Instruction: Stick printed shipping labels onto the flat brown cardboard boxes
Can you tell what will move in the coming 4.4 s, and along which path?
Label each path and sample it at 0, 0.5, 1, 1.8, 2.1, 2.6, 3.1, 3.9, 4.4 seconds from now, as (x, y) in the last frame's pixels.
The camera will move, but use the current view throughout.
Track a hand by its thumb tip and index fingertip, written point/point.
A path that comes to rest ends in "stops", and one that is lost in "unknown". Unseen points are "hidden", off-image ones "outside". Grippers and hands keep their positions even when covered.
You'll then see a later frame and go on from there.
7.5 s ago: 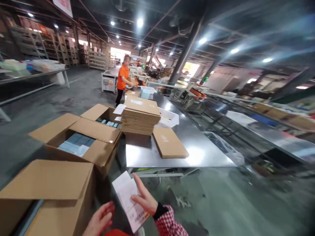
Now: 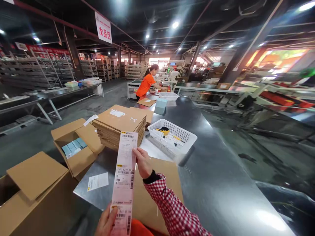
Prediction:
long shipping label strip: (124, 187) (121, 187) (118, 187) (115, 186) (114, 191) (116, 200) (120, 195) (119, 210) (108, 220)
left hand: (118, 214)/(115, 203) (113, 205)/(110, 199) (108, 203)/(106, 199) (108, 211)/(109, 211) (107, 215)/(109, 215) (110, 226)/(109, 233) (118, 206)/(120, 205) (116, 203)/(112, 213) (121, 192)/(122, 198)
right hand: (132, 148)/(130, 151) (131, 149)/(128, 151) (129, 151)/(126, 154) (126, 157)/(123, 160) (124, 162)/(123, 166) (123, 173)/(122, 178) (124, 184)/(122, 188) (136, 181)/(136, 183) (163, 182)/(163, 186)

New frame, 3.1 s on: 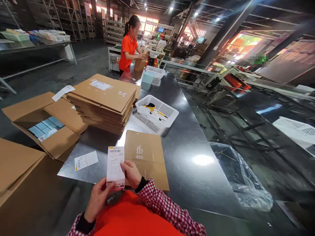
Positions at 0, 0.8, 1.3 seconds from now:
long shipping label strip: (116, 172) (116, 184) (107, 197)
left hand: (115, 182)/(116, 179) (112, 179)/(109, 188) (117, 170)/(118, 175)
right hand: (120, 163)/(117, 166) (131, 157)/(130, 158) (156, 154)/(154, 157)

